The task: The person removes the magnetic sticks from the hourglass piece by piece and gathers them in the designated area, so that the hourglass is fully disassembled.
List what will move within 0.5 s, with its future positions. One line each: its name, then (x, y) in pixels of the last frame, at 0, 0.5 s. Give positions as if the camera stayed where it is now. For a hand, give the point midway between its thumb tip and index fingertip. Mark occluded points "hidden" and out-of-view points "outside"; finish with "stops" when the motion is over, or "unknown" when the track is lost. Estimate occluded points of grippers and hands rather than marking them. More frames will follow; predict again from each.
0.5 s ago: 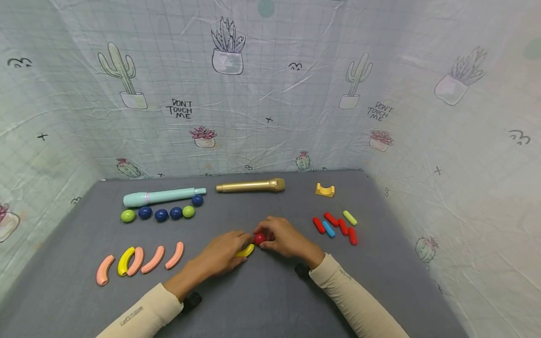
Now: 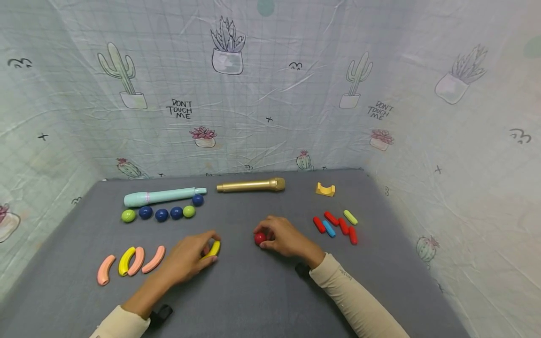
yellow curved magnetic stick: (213, 251) (197, 255)
red magnetic ball: (260, 238) (244, 229)
left hand: (218, 251) (201, 256)
right hand: (255, 241) (241, 233)

